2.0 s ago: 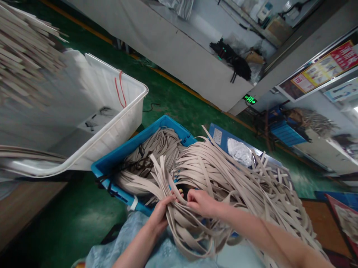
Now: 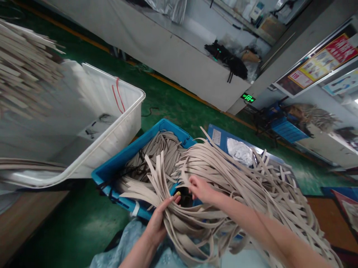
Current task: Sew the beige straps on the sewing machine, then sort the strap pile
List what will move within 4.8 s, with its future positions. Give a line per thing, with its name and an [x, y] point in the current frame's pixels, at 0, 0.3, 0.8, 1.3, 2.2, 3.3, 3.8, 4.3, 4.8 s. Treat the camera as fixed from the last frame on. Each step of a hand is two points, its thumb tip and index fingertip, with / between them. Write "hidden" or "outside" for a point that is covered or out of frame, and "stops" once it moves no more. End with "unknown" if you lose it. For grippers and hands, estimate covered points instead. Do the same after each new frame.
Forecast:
large bundle of beige straps: [171, 207] [175, 215] [174, 212] [173, 215] [173, 214] [173, 212] stops
left hand: [174, 199]/[178, 194] [178, 205]/[181, 200] [177, 202]/[181, 200] [178, 205]/[177, 203] [179, 204]/[179, 205] [179, 202]/[180, 202] [179, 198]/[179, 198] stops
right hand: [184, 189]/[185, 188] [190, 223]/[187, 227] [224, 227]/[222, 231] [205, 233]/[207, 233] [213, 161]/[215, 159] unknown

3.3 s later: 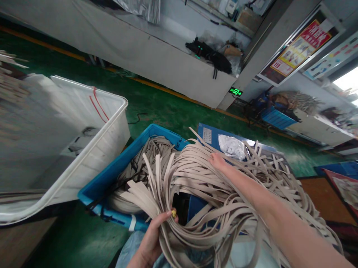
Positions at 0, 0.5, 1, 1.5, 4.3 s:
left hand: [173, 211]/[173, 211] [172, 208]/[172, 207] [171, 210]/[172, 207] [171, 210]/[172, 208] [170, 208]/[170, 200]

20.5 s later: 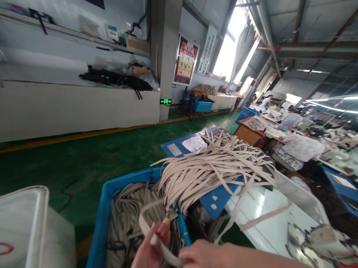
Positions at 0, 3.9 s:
small bunch of beige straps: [159, 244] [193, 247]
left hand: [155, 229]/[156, 226] [171, 246]/[178, 243]
right hand: outside/[185, 267] [233, 196]/[235, 201]

